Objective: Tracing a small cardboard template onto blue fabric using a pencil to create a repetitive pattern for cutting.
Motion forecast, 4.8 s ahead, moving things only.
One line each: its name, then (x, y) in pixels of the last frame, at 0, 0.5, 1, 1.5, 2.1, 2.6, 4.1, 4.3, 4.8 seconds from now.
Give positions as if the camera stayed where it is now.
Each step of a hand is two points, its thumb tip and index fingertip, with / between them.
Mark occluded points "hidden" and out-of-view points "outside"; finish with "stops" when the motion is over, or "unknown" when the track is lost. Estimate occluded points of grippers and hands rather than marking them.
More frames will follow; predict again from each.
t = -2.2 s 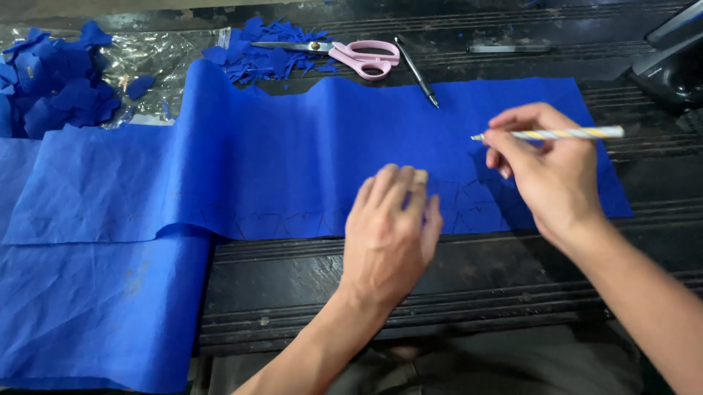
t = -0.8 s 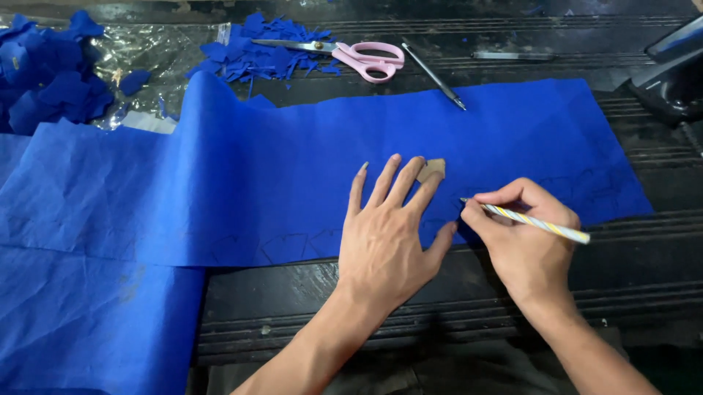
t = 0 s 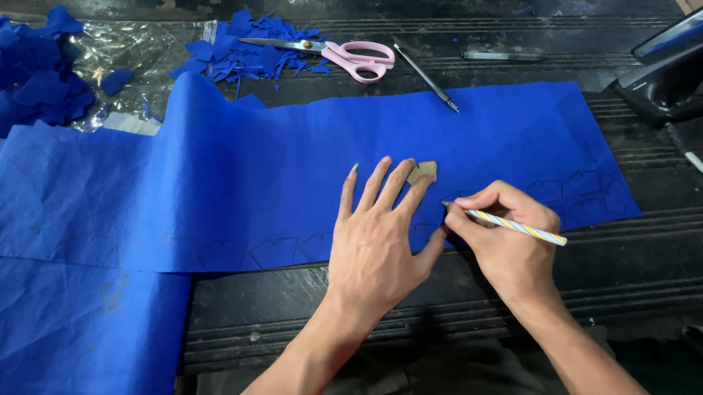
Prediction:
yellow and white striped pencil: (505, 223) (507, 222) (514, 220) (515, 218) (515, 219) (532, 219) (535, 182) (531, 183) (529, 187)
right hand: (452, 204)/(461, 210) (453, 203)/(463, 209) (460, 199)/(470, 205) (462, 198)/(473, 206) (466, 194)/(477, 208) (482, 192)/(492, 199) (471, 195)/(488, 189) (468, 197)/(486, 191) (467, 200)/(487, 195)

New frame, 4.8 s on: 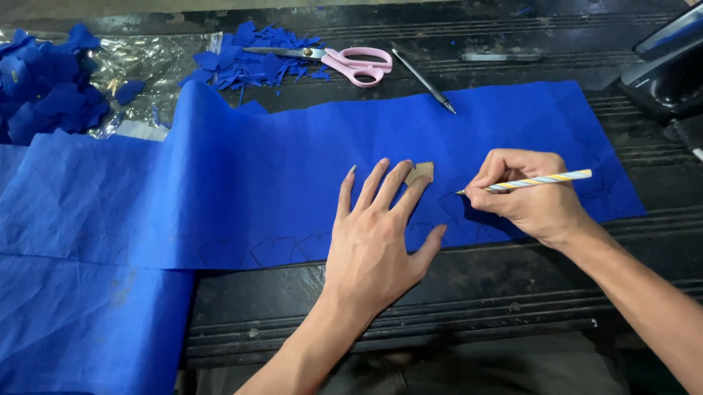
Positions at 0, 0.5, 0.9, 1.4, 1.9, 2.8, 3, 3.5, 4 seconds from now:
yellow and white striped pencil: (524, 183) (526, 182) (527, 182) (531, 183) (534, 190) (532, 199) (531, 198) (532, 197) (541, 216)
right hand: (463, 198)/(482, 193) (465, 198)/(484, 195) (466, 200)/(491, 196) (466, 195)/(486, 193) (471, 195)/(485, 195) (469, 199)/(486, 205) (469, 197)/(487, 203) (469, 197)/(486, 199) (487, 196)/(492, 193)

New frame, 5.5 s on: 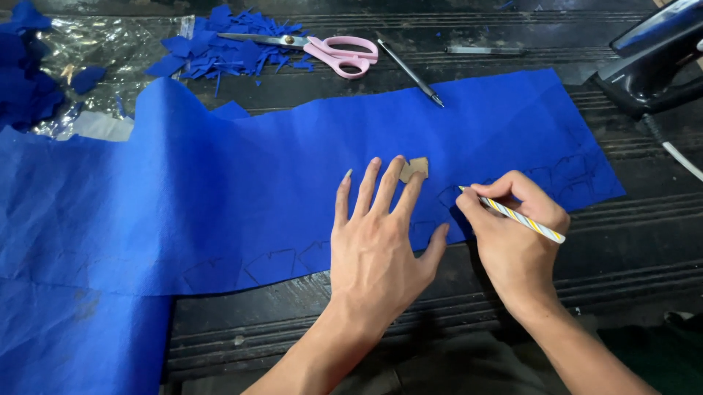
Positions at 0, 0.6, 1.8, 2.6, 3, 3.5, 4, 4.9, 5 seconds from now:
yellow and white striped pencil: (513, 214) (524, 215) (521, 214) (549, 185) (546, 188) (547, 193) (551, 193) (548, 204) (547, 202)
right hand: (468, 190)/(475, 201) (487, 189)/(492, 201) (485, 188)/(491, 201) (491, 183)/(503, 186) (488, 187)/(502, 189) (487, 192)/(502, 194) (492, 202)/(505, 200) (487, 204)/(502, 207) (485, 204)/(501, 204)

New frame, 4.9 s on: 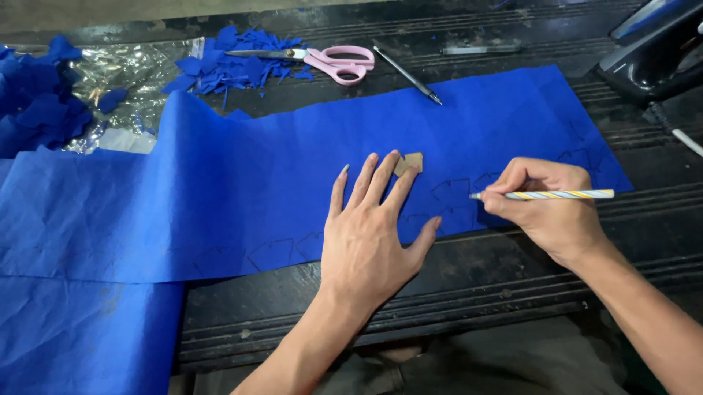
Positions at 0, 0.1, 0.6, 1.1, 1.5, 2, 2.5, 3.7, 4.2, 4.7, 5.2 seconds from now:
yellow and white striped pencil: (542, 195) (540, 193) (541, 195) (524, 219) (508, 224) (508, 228) (511, 227) (516, 227) stops
right hand: (481, 198)/(496, 200) (479, 198)/(495, 198) (480, 197)/(495, 199) (466, 203)/(474, 204) (457, 202)/(466, 209) (462, 197)/(474, 212) (463, 196)/(476, 211) (469, 195)/(481, 212) (467, 197)/(481, 213) (478, 198)/(486, 214) (474, 197)/(486, 215)

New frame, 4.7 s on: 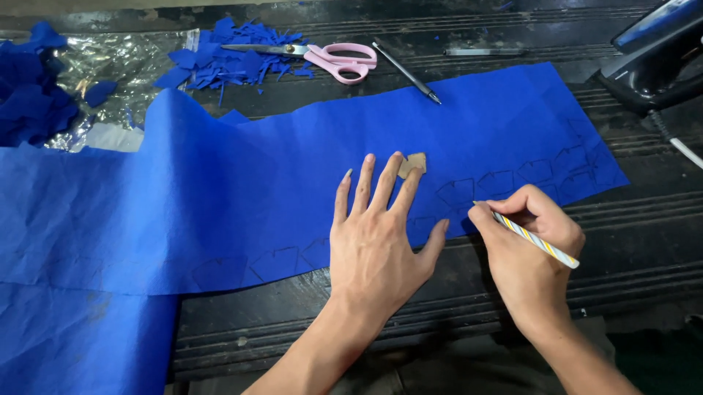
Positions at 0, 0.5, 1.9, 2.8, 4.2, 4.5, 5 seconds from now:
yellow and white striped pencil: (526, 234) (525, 235) (507, 237) (532, 232) (495, 172) stops
left hand: (445, 221)/(421, 169) (445, 221)/(422, 169) (443, 222)/(420, 167) (445, 220)/(422, 167) (433, 231)/(422, 171) stops
right hand: (484, 205)/(492, 222) (480, 203)/(492, 223) (457, 206)/(469, 220) (487, 203)/(497, 213) (442, 200)/(448, 194) (443, 202)/(452, 194) (444, 203)/(454, 196)

